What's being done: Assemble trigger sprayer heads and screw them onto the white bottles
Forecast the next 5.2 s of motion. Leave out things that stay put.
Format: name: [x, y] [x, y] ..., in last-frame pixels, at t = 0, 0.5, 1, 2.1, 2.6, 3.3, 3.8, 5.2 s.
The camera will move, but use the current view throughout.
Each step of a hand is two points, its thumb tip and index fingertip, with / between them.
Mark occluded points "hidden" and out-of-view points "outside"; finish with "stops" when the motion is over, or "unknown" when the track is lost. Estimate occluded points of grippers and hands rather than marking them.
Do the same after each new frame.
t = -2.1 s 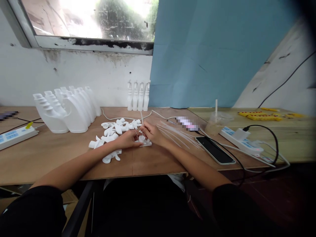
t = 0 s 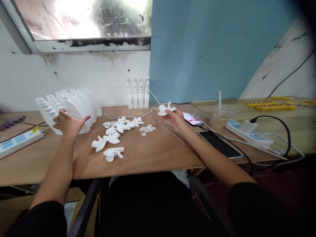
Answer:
white trigger sprayer head: [165, 109] [170, 107] [174, 107] [177, 107] [155, 119] [158, 120] stops
white plastic bottle: [78, 117] [86, 105] [113, 119] [116, 123] [129, 128] [130, 128] [132, 128] [133, 129]
translucent dip tube: [154, 96] [156, 95] [159, 106] [155, 110] hidden hidden hidden hidden
left hand: [90, 116]/[65, 111] [97, 116]/[83, 103] [112, 128]/[116, 117] [112, 131]/[120, 119] [122, 138]/[132, 128] [123, 138]/[134, 129] [124, 138]/[135, 129] [126, 139]/[137, 131]
right hand: [166, 110]/[169, 110] [170, 108]/[172, 107] [177, 105]/[176, 106] [180, 105]/[179, 105] [157, 116]/[156, 116] [152, 124]/[157, 118] stops

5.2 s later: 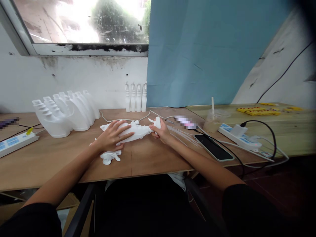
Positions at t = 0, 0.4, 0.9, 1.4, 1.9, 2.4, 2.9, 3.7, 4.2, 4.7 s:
white trigger sprayer head: [156, 124] [154, 122] [157, 122] [165, 114] [166, 115] [169, 118] [171, 119] [172, 96] [117, 83] [118, 85]
white plastic bottle: [130, 132] [128, 130] [129, 129] [132, 128] [135, 129] [137, 132] [139, 134] [149, 129] [119, 103] [120, 103]
left hand: [124, 142]/[135, 134] [121, 139]/[133, 131] [123, 138]/[134, 131] [125, 139]/[126, 119] [129, 141]/[129, 119] [130, 143]/[133, 121] [131, 146]/[136, 123] [140, 126]/[144, 121] [119, 107]/[113, 102] unknown
right hand: [149, 125]/[155, 123] [147, 127]/[150, 126] [149, 125]/[153, 127] [154, 123]/[153, 115] [157, 121]/[155, 114] [156, 123]/[151, 110] [158, 126]/[151, 112] [167, 105]/[155, 96] [156, 129]/[155, 116] [156, 133]/[153, 119]

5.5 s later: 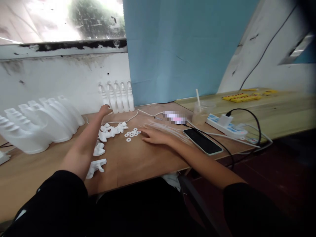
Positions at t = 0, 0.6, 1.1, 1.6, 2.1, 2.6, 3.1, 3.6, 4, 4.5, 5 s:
white trigger sprayer head: hidden [112, 132] [113, 135] [122, 140] [121, 141] [121, 141] [122, 142] [123, 142] [122, 142] [122, 142] [125, 141]
small white ring gasket: hidden hidden [133, 132] [132, 129] [120, 136] hidden hidden hidden hidden hidden hidden
left hand: [113, 112]/[111, 109] [115, 136]/[116, 130] [115, 140]/[117, 136] [120, 144]/[119, 135] [122, 147]/[123, 135] [122, 146]/[121, 134] [122, 147]/[120, 142] [122, 146]/[120, 142] [122, 146]/[121, 143] [124, 147]/[121, 138] [123, 147]/[121, 138]
right hand: [143, 139]/[136, 131] [137, 135]/[131, 134] [135, 134]/[132, 132] [130, 130]/[131, 131] [124, 140]/[119, 141] [124, 143]/[119, 141] [123, 147]/[121, 142] [123, 145]/[121, 142] [124, 145]/[122, 142] [124, 145]/[120, 141] [131, 129]/[129, 128]

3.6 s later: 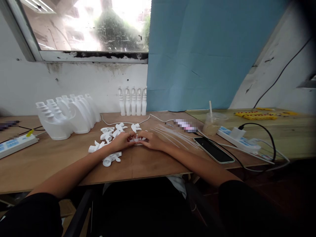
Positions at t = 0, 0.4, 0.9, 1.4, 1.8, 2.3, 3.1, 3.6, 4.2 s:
translucent dip tube: hidden hidden hidden hidden [162, 134] [158, 112] [157, 114] [147, 109] [140, 115]
right hand: [138, 142]/[137, 139] [139, 142]/[137, 139] [139, 142]/[135, 138] [147, 130]/[144, 128] [160, 134]/[156, 131] [156, 118]/[155, 116] [144, 127]/[141, 130] [137, 135]/[139, 138] [137, 136]/[137, 137]

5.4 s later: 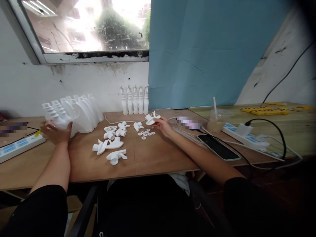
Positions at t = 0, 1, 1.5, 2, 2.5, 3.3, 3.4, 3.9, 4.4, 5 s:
white plastic bottle: hidden hidden [104, 130] [104, 131] [111, 133] [120, 135] stops
white trigger sprayer head: [152, 118] [161, 114] [166, 111] [168, 110] [153, 118] [146, 124] stops
translucent dip tube: [136, 122] [148, 114] [149, 117] [146, 119] [140, 123] hidden hidden hidden hidden hidden
right hand: [154, 120]/[155, 119] [163, 112]/[164, 113] [169, 106]/[169, 110] [171, 106]/[171, 109] [155, 119]/[156, 116] [141, 127]/[144, 123] [141, 126]/[145, 123] [139, 130]/[144, 124] stops

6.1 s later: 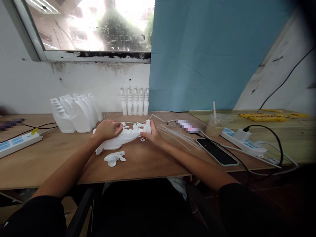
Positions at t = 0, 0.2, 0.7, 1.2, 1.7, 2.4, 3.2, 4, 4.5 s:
white plastic bottle: [120, 137] [121, 137] [121, 138] [121, 137] [122, 138] [121, 141] [122, 123] [116, 107] [119, 106]
white trigger sprayer head: [147, 127] [148, 127] [148, 127] [148, 128] [150, 126] [149, 135] [146, 99] [114, 91] [117, 91]
left hand: [122, 125]/[117, 132] [122, 125]/[117, 132] [123, 126]/[117, 133] [123, 126]/[117, 132] [125, 125]/[119, 131] [124, 127]/[120, 135] [117, 120]/[121, 113] [120, 111]/[114, 106] [123, 113]/[116, 109]
right hand: [140, 133]/[146, 125] [140, 130]/[146, 126] [141, 130]/[146, 126] [140, 131]/[146, 126] [143, 127]/[148, 126] [135, 148]/[134, 129] [148, 123]/[146, 111] [148, 133]/[145, 134] [151, 132]/[148, 132]

